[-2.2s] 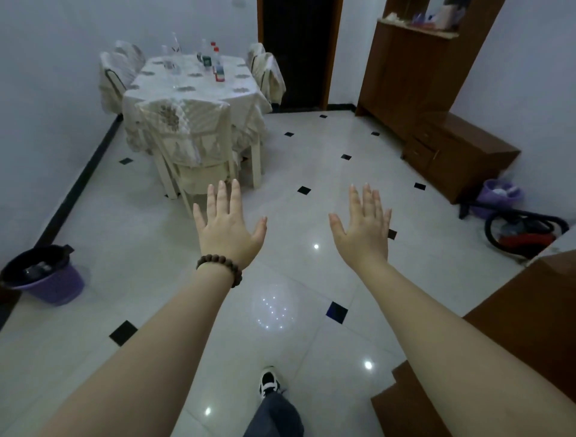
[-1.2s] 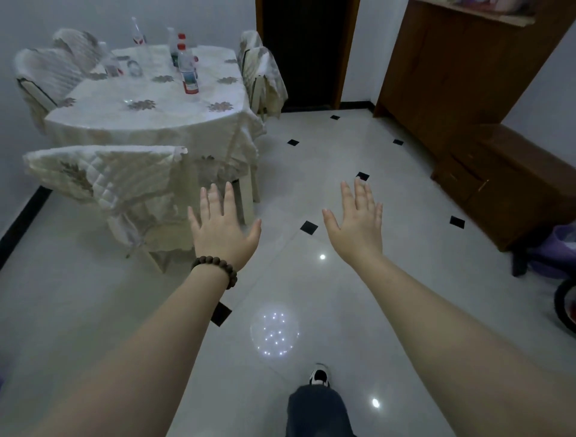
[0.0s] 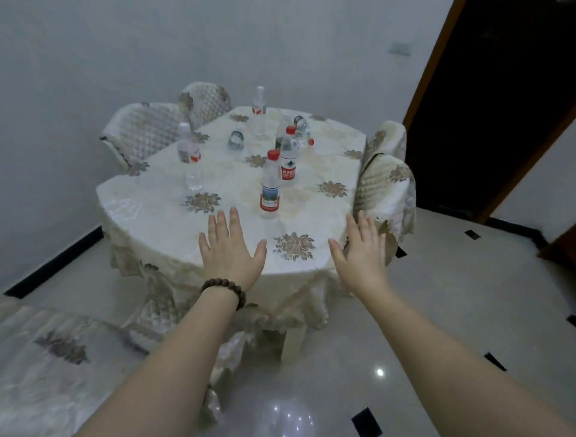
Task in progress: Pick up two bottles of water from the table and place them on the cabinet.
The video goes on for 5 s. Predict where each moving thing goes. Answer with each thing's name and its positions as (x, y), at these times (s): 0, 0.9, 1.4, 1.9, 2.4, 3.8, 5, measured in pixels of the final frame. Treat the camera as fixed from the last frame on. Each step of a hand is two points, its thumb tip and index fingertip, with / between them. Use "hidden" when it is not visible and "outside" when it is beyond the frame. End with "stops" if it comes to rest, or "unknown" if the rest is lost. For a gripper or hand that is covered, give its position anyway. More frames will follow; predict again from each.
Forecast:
red-capped bottle with red and white label: (270, 187) (270, 187) (260, 171) (286, 143) (368, 132) outside hidden
red-capped bottle with red and white label: (288, 157) (288, 157) (289, 152) (321, 134) (418, 134) hidden hidden
left hand: (260, 236)/(228, 205) (290, 182)/(253, 174) (272, 173)/(255, 166) (298, 148)/(280, 141) (378, 140)/(363, 130) outside unknown
right hand: (332, 237)/(350, 211) (307, 168)/(313, 154) (285, 160)/(291, 146) (317, 140)/(323, 131) (409, 139)/(423, 133) unknown

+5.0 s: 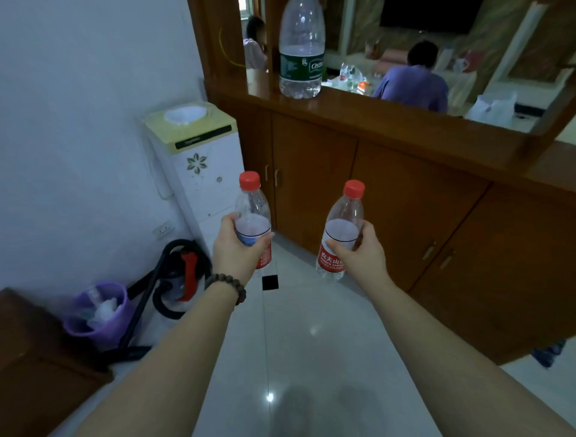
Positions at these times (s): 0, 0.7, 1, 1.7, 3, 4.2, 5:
red-capped bottle with red and white label: (254, 223) (314, 80) (312, 63) (319, 63) (326, 69) hidden hidden
red-capped bottle with red and white label: (340, 232) (363, 68) (356, 50) (340, 58) (346, 58) hidden hidden
left hand: (271, 231)/(243, 213) (324, 88)/(301, 79) (321, 70)/(303, 61) (325, 72)/(311, 66) (430, 109)/(428, 93) outside unknown
right hand: (328, 240)/(349, 219) (352, 79)/(366, 71) (349, 60)/(360, 52) (334, 69)/(345, 63) (438, 114)/(461, 110) unknown

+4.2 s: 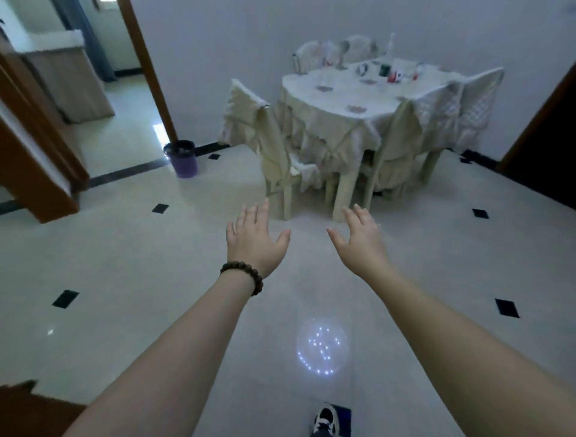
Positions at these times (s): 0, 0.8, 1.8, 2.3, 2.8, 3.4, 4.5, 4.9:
white-capped bottle with red and white label: (325, 68) (325, 68) (325, 68) (325, 68) (325, 68) (343, 57) (384, 52) (427, 44)
green-label bottle with green-marked white cap: (385, 67) (385, 67) (385, 67) (385, 67) (385, 67) (385, 67) (407, 53) (449, 45)
left hand: (285, 226)/(263, 199) (336, 138)/(323, 123) (331, 78)/(323, 71) (340, 62)/(330, 56) (331, 59)/(315, 55) (350, 52)/(343, 51) (387, 46)/(381, 43) (425, 39)/(423, 35)
right hand: (330, 225)/(345, 205) (371, 147)/(382, 138) (358, 84)/(365, 82) (364, 69)/(370, 67) (361, 70)/(367, 69) (374, 63)/(390, 63) (397, 50)/(412, 49) (437, 42)/(456, 39)

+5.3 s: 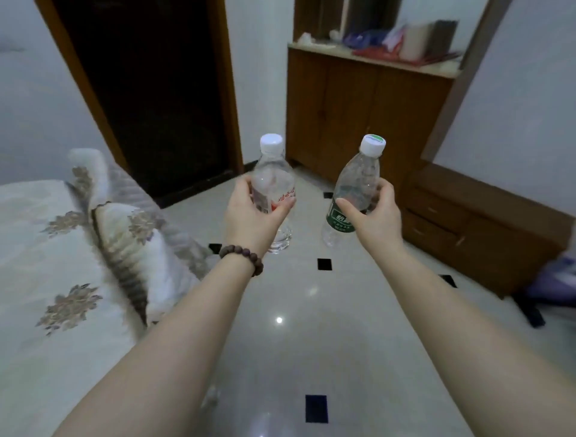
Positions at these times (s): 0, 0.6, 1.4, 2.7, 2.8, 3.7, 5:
white-capped bottle with red and white label: (273, 191) outside outside hidden hidden hidden hidden
green-label bottle with green-marked white cap: (353, 191) outside outside hidden hidden hidden hidden
left hand: (296, 197)/(266, 181) outside outside unknown
right hand: (339, 197)/(368, 176) outside outside unknown

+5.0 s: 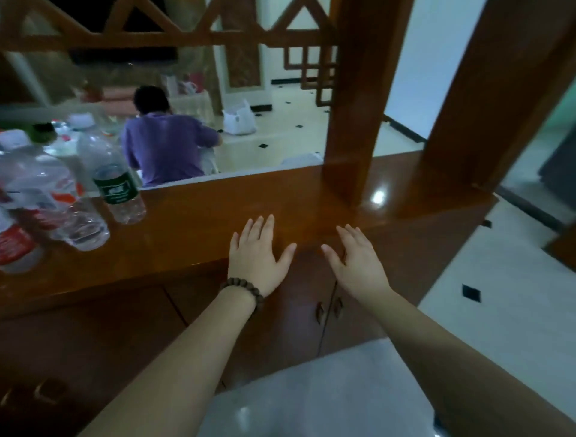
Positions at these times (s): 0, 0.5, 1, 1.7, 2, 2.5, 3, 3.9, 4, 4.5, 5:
left hand: (293, 238)/(270, 210) (574, 408)/(542, 340) unknown
right hand: (323, 243)/(338, 222) outside unknown

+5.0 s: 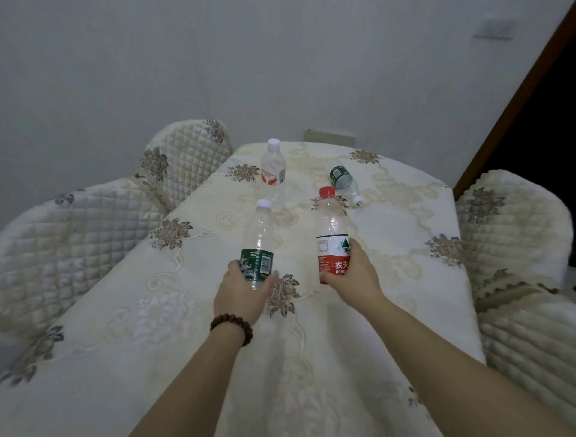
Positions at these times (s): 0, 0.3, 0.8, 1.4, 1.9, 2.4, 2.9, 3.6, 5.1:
green-label bottle with plain white cap: (258, 250) (331, 260) outside hidden hidden hidden hidden hidden hidden
red-capped bottle with red and white label: (333, 239) (418, 256) outside hidden hidden hidden hidden hidden hidden
left hand: (274, 273)/(247, 267) (351, 307)/(313, 283) outside unknown
right hand: (318, 276)/(336, 246) (397, 309)/(433, 259) outside unknown

